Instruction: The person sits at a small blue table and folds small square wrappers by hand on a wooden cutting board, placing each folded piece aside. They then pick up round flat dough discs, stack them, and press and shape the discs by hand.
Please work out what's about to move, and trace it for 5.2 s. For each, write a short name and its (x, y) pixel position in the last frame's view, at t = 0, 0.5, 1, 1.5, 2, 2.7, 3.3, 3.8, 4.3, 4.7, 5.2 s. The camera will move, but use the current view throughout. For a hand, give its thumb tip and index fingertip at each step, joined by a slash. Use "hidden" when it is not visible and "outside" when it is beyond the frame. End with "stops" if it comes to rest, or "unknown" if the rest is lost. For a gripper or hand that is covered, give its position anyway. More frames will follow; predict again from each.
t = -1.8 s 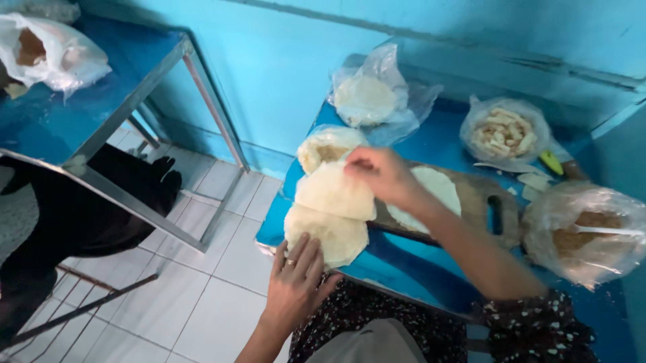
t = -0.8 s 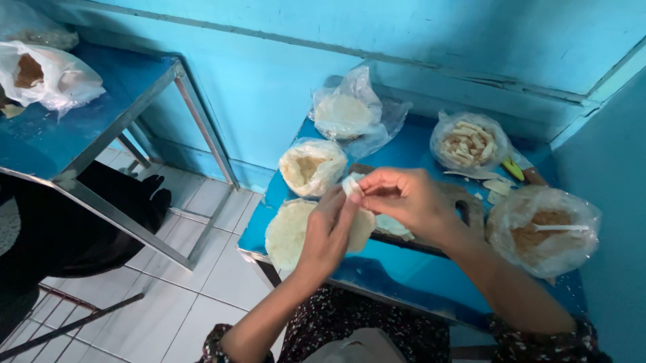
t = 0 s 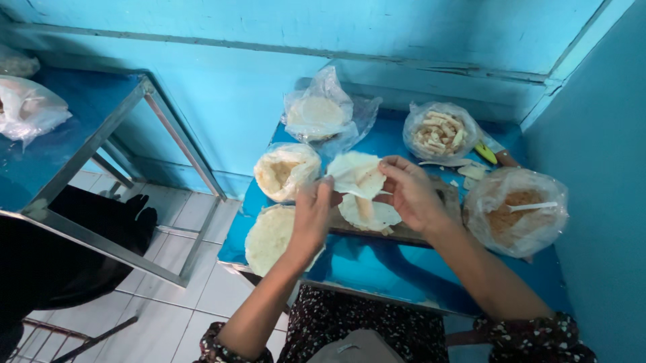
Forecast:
thin round dough wrapper: (357, 173) (351, 171) (383, 157) (420, 138) (372, 198) (370, 191) (371, 192) (369, 199) stops
thin round dough wrapper: (353, 176) (344, 179) (322, 174) (294, 237) (278, 230) (278, 230) (278, 230) (278, 230) (277, 238) (279, 233) (325, 185)
left hand: (329, 177)/(344, 189) (325, 166)/(342, 161) (275, 172)/(302, 162) (291, 242)/(279, 243) (367, 213)/(364, 186) (367, 242)/(376, 221) (353, 228)/(364, 200) (341, 210)/(337, 193) (206, 226)/(200, 212) (283, 267)/(254, 236) (320, 194)/(321, 191)
right hand: (383, 163)/(379, 166) (362, 161)/(361, 158) (413, 135)/(407, 134) (427, 131)/(425, 127) (376, 193)/(372, 185) (406, 226)/(395, 213) (404, 234)/(392, 217) (416, 227)/(402, 218) (302, 268)/(293, 250) (287, 232)/(283, 223) (343, 200)/(333, 180)

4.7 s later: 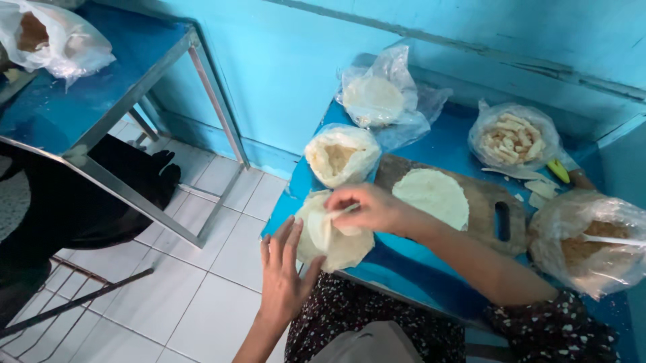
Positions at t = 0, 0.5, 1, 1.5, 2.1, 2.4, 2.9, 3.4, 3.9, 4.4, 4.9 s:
thin round dough wrapper: (325, 224) (388, 184) (451, 193) (438, 190) (427, 201) (430, 203) (445, 164) (428, 212) (425, 210) (430, 206) (430, 205)
left hand: (321, 258)/(297, 222) (378, 191)/(379, 188) (419, 183)/(421, 176) (413, 166)/(415, 163) (396, 225)/(409, 214) (397, 229)/(411, 217) (425, 155)/(428, 152) (409, 187)/(411, 181) (403, 186)/(405, 173) (403, 239)/(417, 225) (410, 242)/(413, 237)
right hand: (332, 223)/(328, 212) (405, 203)/(395, 178) (493, 184)/(490, 145) (472, 174)/(473, 142) (450, 226)/(440, 216) (457, 236)/(449, 228) (468, 167)/(465, 162) (447, 187)/(444, 183) (446, 191)/(447, 181) (464, 192)/(464, 176) (444, 240)/(445, 235)

